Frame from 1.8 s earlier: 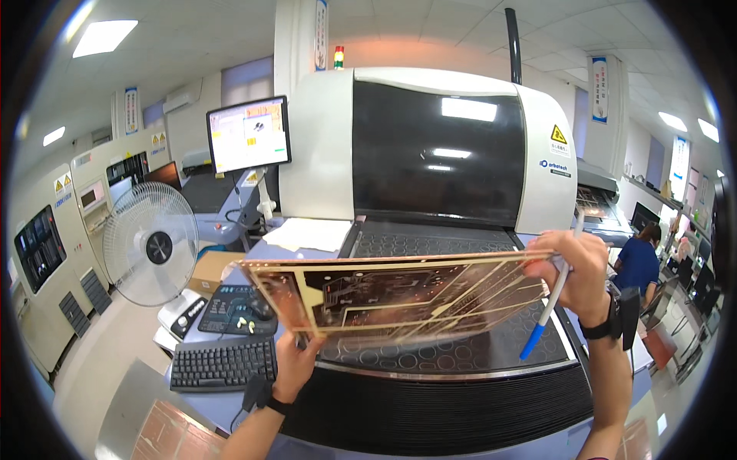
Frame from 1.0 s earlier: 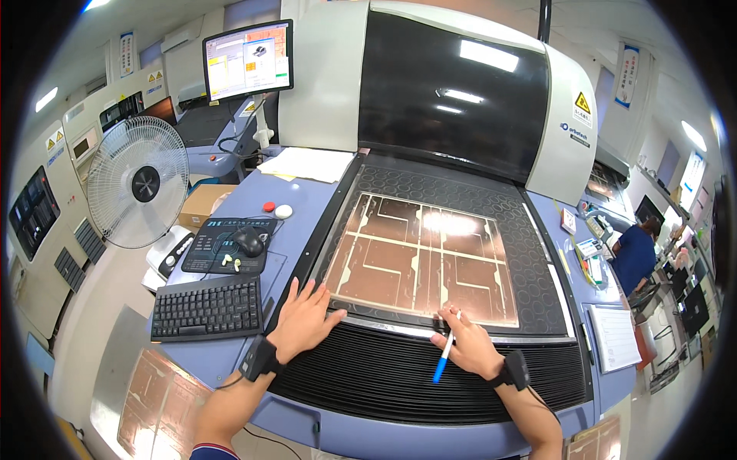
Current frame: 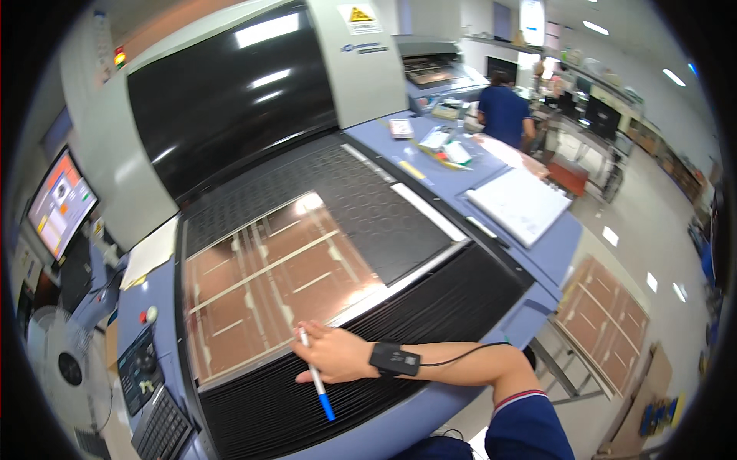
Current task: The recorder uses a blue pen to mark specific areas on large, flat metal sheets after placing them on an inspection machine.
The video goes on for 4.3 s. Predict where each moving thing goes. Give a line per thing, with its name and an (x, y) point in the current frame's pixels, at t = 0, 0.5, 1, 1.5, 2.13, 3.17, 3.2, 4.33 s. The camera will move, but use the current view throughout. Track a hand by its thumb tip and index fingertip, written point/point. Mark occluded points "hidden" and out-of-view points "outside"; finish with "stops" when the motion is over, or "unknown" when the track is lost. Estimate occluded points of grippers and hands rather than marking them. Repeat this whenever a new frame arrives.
white pen with blue cap: (316, 374) (303, 390) stops
left hand: outside/(158, 457) (214, 412)/(209, 401) (274, 403)/(272, 398) (281, 408)/(276, 405) stops
right hand: (301, 380)/(302, 343) (289, 387)/(276, 361) (300, 416)/(279, 403) (304, 418)/(283, 406) (306, 418)/(286, 406) (305, 418)/(287, 405) (305, 418)/(286, 404) (303, 411)/(295, 401)

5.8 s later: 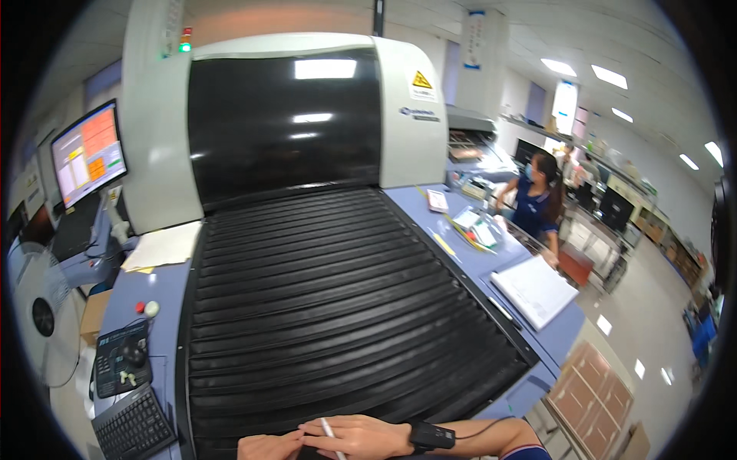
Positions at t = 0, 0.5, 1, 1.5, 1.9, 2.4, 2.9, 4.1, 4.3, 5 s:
white pen with blue cap: (332, 438) (339, 433) (342, 436) (344, 440) (346, 443) (353, 454) (350, 454) (367, 372) (358, 376) (376, 352)
left hand: (297, 445)/(300, 441) (303, 442)/(304, 436) (306, 439)/(307, 432) (305, 441)/(314, 435) (306, 438)/(306, 423) (306, 441)/(306, 435) (305, 441)/(306, 434) (237, 396)/(216, 374) (216, 381)/(203, 365) (243, 378)/(227, 360)
right hand: (322, 455)/(305, 440) (326, 450)/(310, 435) (328, 446)/(307, 433) (330, 450)/(304, 432) (328, 441)/(307, 427) (333, 447)/(311, 433) (330, 447)/(309, 434) (351, 363)/(350, 340) (345, 376)/(342, 351) (357, 359)/(355, 331)

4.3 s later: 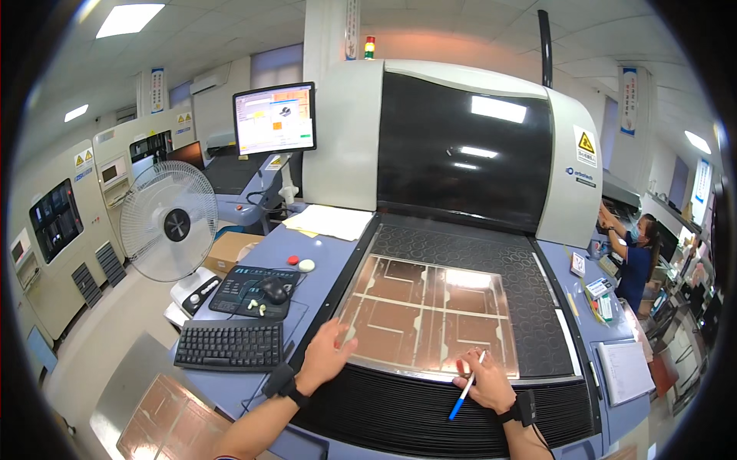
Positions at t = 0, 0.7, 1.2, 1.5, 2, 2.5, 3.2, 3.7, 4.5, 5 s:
copper circuit board sheet: (431, 312) (441, 309) (506, 217) (491, 257) (420, 309) (431, 311) (437, 311) (437, 311) (437, 311) hidden
white pen with blue cap: (468, 385) (490, 372) (573, 295) (586, 263) (506, 365) (478, 390) (443, 407) (445, 408) (441, 434) (448, 435)
left hand: (352, 341)/(345, 325) (381, 347)/(370, 329) (401, 357)/(397, 326) (406, 361)/(401, 327) (386, 367)/(373, 338) (363, 367)/(346, 335) (265, 372)/(244, 347) (273, 378)/(267, 362) (404, 415)/(406, 409) (411, 415)/(417, 406)
right hand: (458, 381)/(466, 360) (472, 372)/(482, 350) (559, 292)/(557, 281) (555, 264)/(547, 258) (475, 352)/(467, 353) (469, 378)/(477, 366) (430, 399)/(445, 375) (432, 400)/(445, 377) (426, 425)/(412, 404) (432, 425)/(421, 406)

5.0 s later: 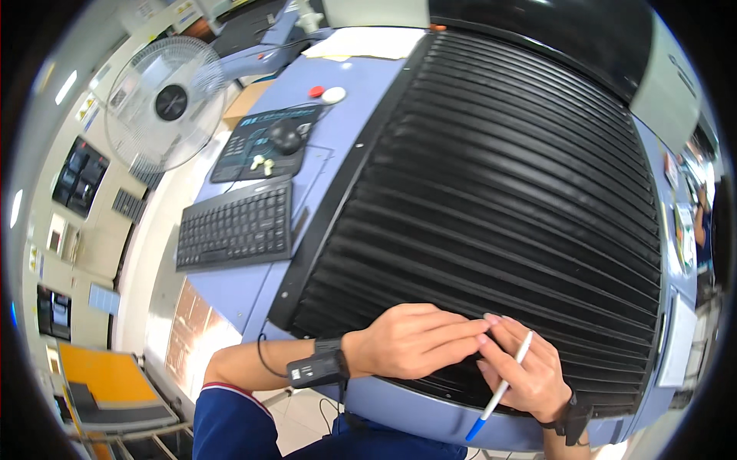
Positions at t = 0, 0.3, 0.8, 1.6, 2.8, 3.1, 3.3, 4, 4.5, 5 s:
white pen with blue cap: (502, 386) (507, 385) (509, 384) (510, 387) (511, 390) (516, 389) (515, 388) (517, 393) (516, 394) (520, 381)
left hand: (462, 346)/(474, 335) (466, 342)/(478, 330) (470, 344)/(472, 337) (469, 346)/(474, 337) (476, 349)/(475, 342) (478, 348)/(478, 340) (478, 347)/(479, 338) (480, 352)/(479, 346) (481, 353)/(477, 345) (482, 344)/(478, 338)
right hand: (486, 357)/(479, 335) (495, 354)/(488, 332) (494, 350)/(492, 332) (495, 351)/(493, 336) (494, 352)/(497, 335) (504, 351)/(502, 334) stops

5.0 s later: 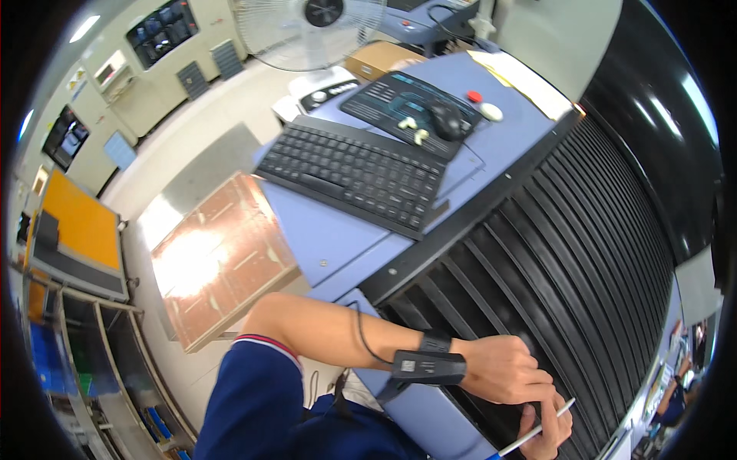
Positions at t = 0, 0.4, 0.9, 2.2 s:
white pen with blue cap: (533, 431) (550, 417) (544, 420) (547, 407)
left hand: (529, 391)/(530, 385) (530, 386)/(537, 380) (526, 384)/(541, 381) (504, 260)/(537, 242)
right hand: (529, 405)/(541, 390) (531, 400)/(544, 383) (530, 401)/(544, 383) (555, 379)/(576, 362)

